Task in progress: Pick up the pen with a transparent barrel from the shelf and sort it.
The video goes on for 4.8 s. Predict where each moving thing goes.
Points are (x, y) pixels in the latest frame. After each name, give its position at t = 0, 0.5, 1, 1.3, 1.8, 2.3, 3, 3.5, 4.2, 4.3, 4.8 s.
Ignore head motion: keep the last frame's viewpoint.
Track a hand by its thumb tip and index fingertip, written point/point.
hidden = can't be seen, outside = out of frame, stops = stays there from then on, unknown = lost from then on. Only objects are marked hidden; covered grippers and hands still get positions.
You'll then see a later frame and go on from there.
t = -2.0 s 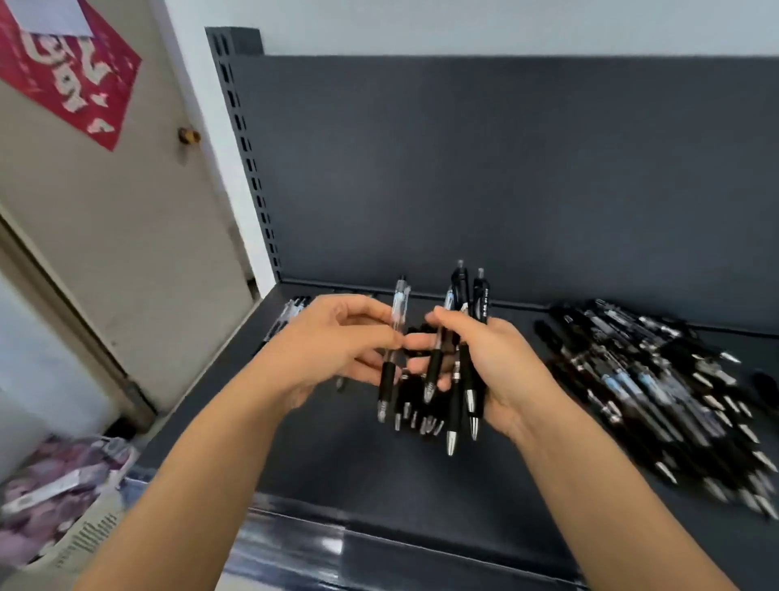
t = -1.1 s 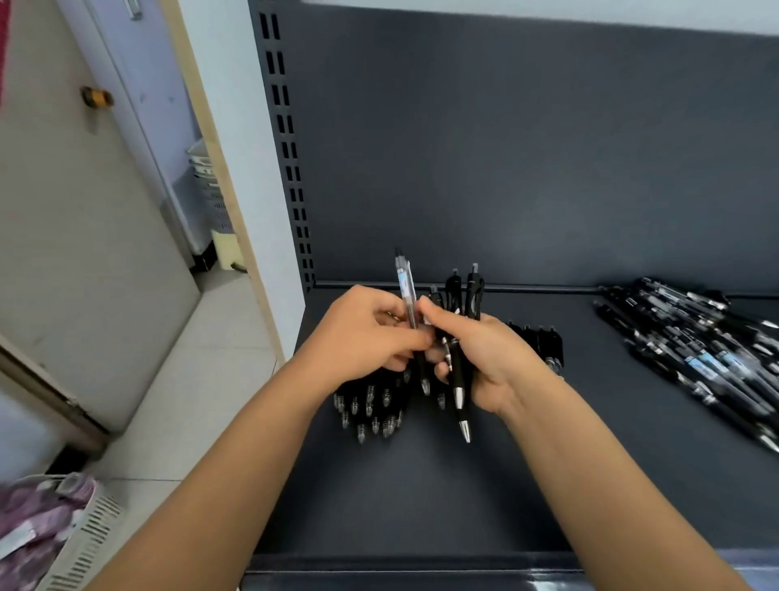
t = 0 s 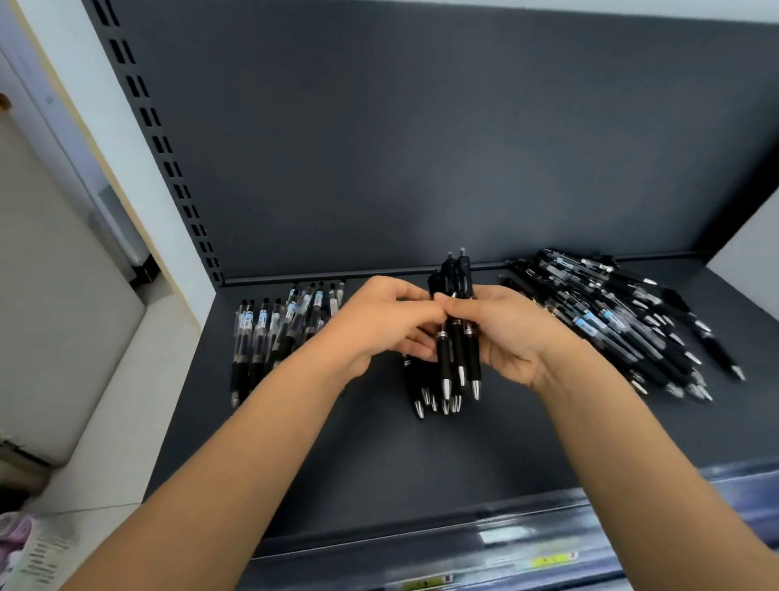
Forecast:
bunch of black pens: (456, 329) (432, 357) (446, 351) hidden hidden hidden hidden hidden hidden hidden hidden
bunch of black and clear pens: hidden hidden hidden hidden hidden (641, 322) (692, 325) (716, 327) (746, 329) (741, 327) (670, 349)
clear pen with black grip: hidden hidden hidden hidden hidden hidden hidden hidden (717, 350) (711, 350) (636, 368)
left hand: (444, 318)/(443, 312) (426, 326)/(386, 309) (449, 323)/(406, 313) (536, 327)/(475, 299) (684, 307)/(613, 281) (658, 314)/(584, 289) (708, 301)/(631, 255) (725, 303)/(678, 263) (715, 259)/(705, 261) (700, 276)/(702, 258) (645, 318)/(649, 283)
right hand: (430, 302)/(419, 307) (450, 325)/(464, 307) (487, 319)/(486, 295) (579, 326)/(581, 296) (674, 291)/(665, 277) (651, 309)/(644, 276) (674, 288)/(652, 313) (695, 283)/(663, 294) (715, 299)/(709, 255) (708, 299)/(705, 254) (632, 318)/(627, 274)

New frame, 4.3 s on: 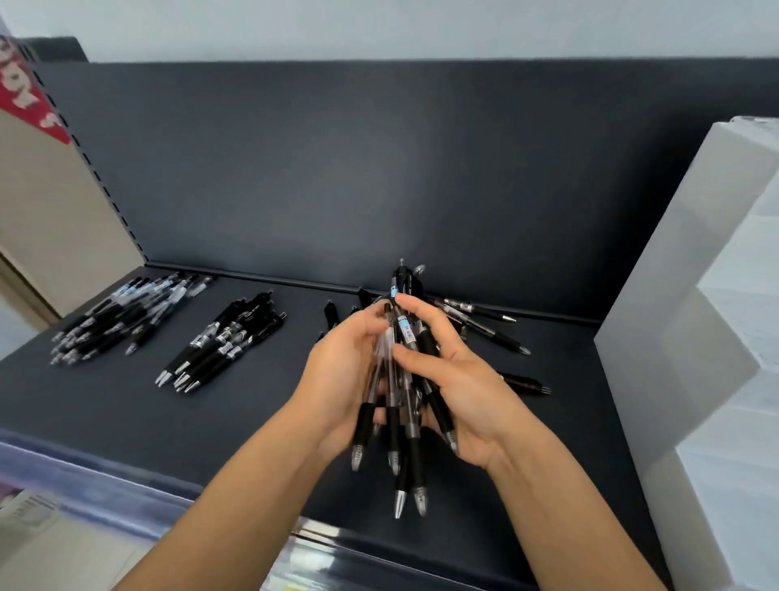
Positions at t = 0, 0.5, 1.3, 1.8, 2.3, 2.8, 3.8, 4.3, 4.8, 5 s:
bunch of black and clear pens: (407, 384) (323, 385) (406, 390) (279, 340) (100, 306) (113, 301) (124, 297) (115, 301) (131, 287) (167, 292)
clear pen with black grip: (368, 400) (292, 395) (382, 400) (225, 369) (75, 308) (112, 316) hidden hidden hidden hidden
clear pen with black grip: hidden hidden hidden (268, 333) (103, 309) (115, 299) (118, 305) hidden hidden hidden
clear pen with black grip: hidden hidden hidden hidden (118, 268) (124, 271) (131, 271) (125, 271) (139, 247) (147, 281)
clear pen with black grip: hidden hidden hidden hidden hidden hidden hidden hidden (148, 286) (186, 298)
left hand: (390, 321)/(425, 307) (323, 350)/(356, 319) (419, 324)/(430, 307) (257, 326)/(302, 279) (97, 276)/(118, 288) (124, 276)/(134, 259) (144, 270)/(130, 281) (136, 262)/(147, 272) (140, 247)/(152, 248) (157, 283)/(153, 268)
right hand: (388, 347)/(386, 297) (314, 347)/(309, 302) (400, 342)/(403, 286) (261, 306)/(274, 246) (108, 289)/(112, 236) (112, 283)/(125, 236) (115, 287)/(135, 242) (108, 287)/(122, 244) (134, 268)/(141, 222) (170, 272)/(184, 226)

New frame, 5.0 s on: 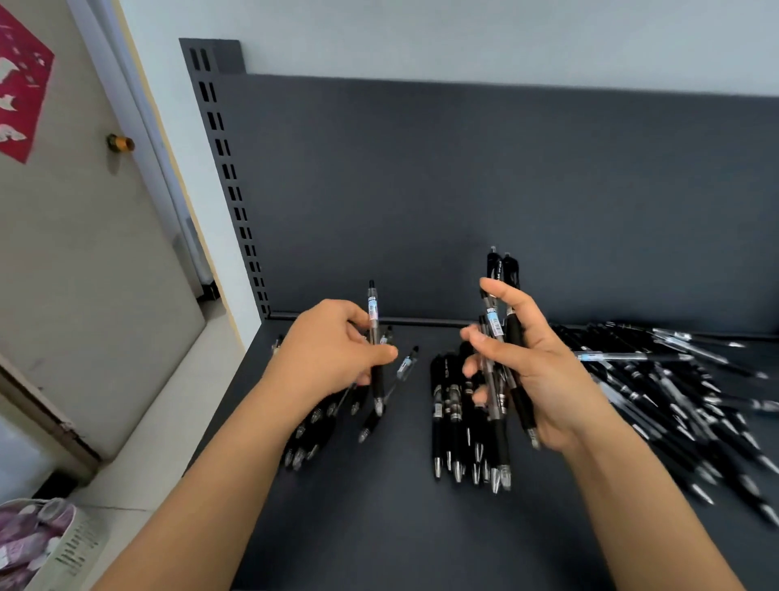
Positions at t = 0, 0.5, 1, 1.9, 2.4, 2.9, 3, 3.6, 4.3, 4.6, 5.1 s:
bunch of black and clear pens: (502, 366) (489, 386) (477, 391) (415, 366) (403, 375) (473, 360) (484, 374) (537, 434) (509, 421) hidden hidden
clear pen with black grip: (509, 369) (494, 388) (483, 391) (333, 367) hidden hidden hidden hidden hidden hidden hidden
clear pen with black grip: hidden hidden (474, 438) (384, 409) (385, 415) (414, 428) (411, 427) (411, 427) hidden hidden hidden
left hand: (394, 348)/(375, 329) (411, 369)/(377, 325) (435, 329)/(428, 326) (337, 318)/(332, 334) (379, 335)/(372, 329) (442, 363)/(434, 354) (460, 338)/(461, 347) (482, 375)/(455, 386) (492, 400)/(460, 397) (474, 394)/(432, 387) (434, 401)/(428, 405)
right hand: (466, 337)/(473, 279) (451, 358)/(457, 302) (442, 362)/(444, 308) (389, 354)/(379, 326) (386, 350)/(372, 325) (448, 345)/(439, 299) (459, 358)/(450, 307) (488, 390)/(484, 361) (494, 383)/(497, 350) (484, 385)/(494, 347) (447, 385)/(432, 367)

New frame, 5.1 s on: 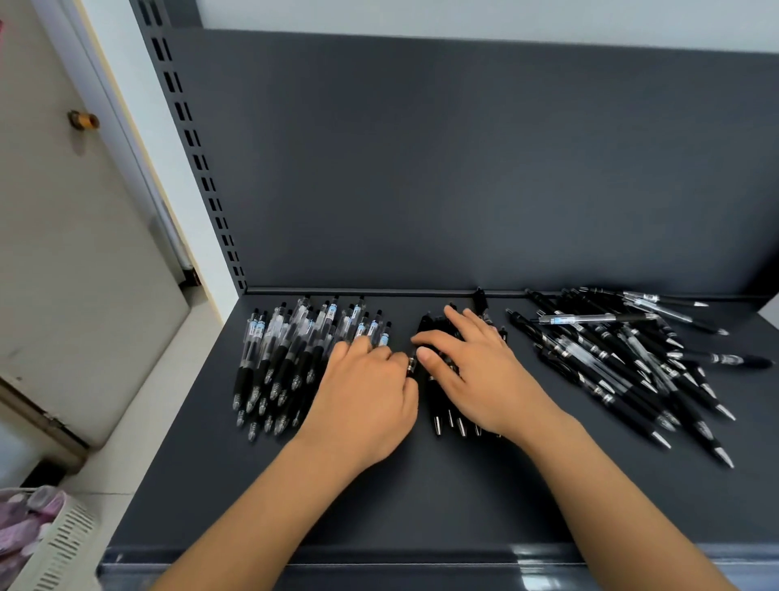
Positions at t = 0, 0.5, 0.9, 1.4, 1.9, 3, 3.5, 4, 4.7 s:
bunch of black and clear pens: hidden hidden hidden hidden hidden (676, 325) (685, 329) (709, 353) (700, 352)
left hand: (408, 363)/(404, 369) (398, 366)/(409, 345) (372, 362)/(392, 340) (462, 371)/(435, 370) (639, 392)/(623, 351) (645, 292)/(623, 279) (610, 293)/(599, 273) (601, 298)/(589, 277) (628, 291)/(614, 277)
right hand: (421, 347)/(408, 332) (444, 370)/(448, 320) (436, 387)/(449, 326) (498, 378)/(506, 329) (680, 385)/(678, 325) (677, 336)/(675, 328) (665, 331)/(684, 329) (676, 309)/(709, 336) (655, 326)/(703, 329)

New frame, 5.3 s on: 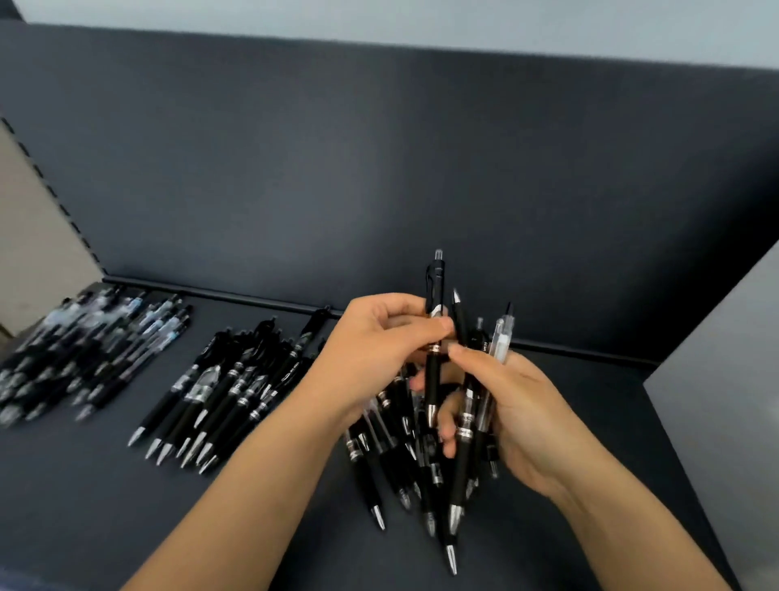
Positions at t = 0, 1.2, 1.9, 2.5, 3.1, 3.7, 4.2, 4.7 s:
bunch of black and clear pens: (475, 402) (261, 402) (284, 369) hidden hidden hidden hidden hidden
black pen with silver trim: hidden (251, 358) (223, 358) hidden hidden hidden hidden hidden
clear pen with black grip: (493, 378) (282, 402) (299, 365) (256, 380) (256, 380) (257, 375) (227, 349) (65, 317)
left hand: (449, 319)/(448, 331) (219, 304)/(223, 318) (255, 324)/(210, 336) (247, 341)/(231, 316) (247, 331)/(237, 315) (244, 334)/(233, 324) (182, 335)/(196, 315) (86, 304)/(76, 315)
right hand: (443, 344)/(415, 355) (243, 349)/(244, 333) (262, 334)/(273, 319) (246, 352)/(279, 319) (251, 359)/(276, 329) (258, 338)/(269, 354) (236, 301)/(256, 342) (94, 296)/(120, 277)

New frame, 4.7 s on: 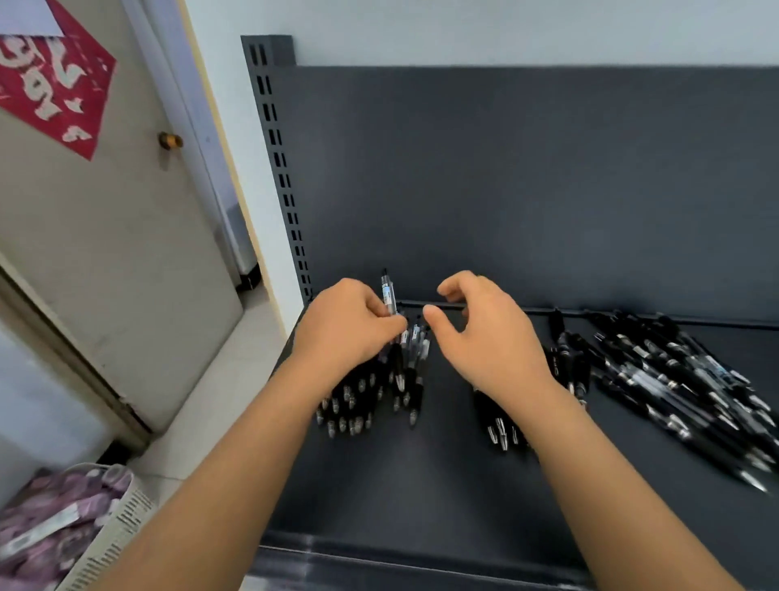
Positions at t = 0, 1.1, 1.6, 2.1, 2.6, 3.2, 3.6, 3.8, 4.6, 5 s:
bunch of black and clear pens: hidden hidden hidden (745, 381) (751, 378) outside outside outside (654, 374) (635, 396)
black pen with silver trim: hidden hidden hidden hidden hidden outside (765, 351) (750, 350) (555, 349) hidden
black pen with silver trim: hidden hidden hidden hidden hidden outside outside outside (610, 315) (565, 352)
left hand: (398, 317)/(386, 327) (770, 409)/(700, 370) (745, 411)/(701, 385) (699, 379)/(680, 360) (689, 318)/(689, 303) outside/(765, 314) outside/(764, 320) (773, 355)/(760, 318) (581, 331)/(547, 321) (561, 347)/(534, 321)
right hand: (431, 307)/(436, 288) (749, 387)/(741, 340) (736, 364)/(696, 341) (729, 353)/(734, 334) (718, 360)/(725, 344) outside/(765, 318) outside/(732, 305) outside/(734, 299) (610, 302)/(603, 311) (570, 342)/(570, 353)

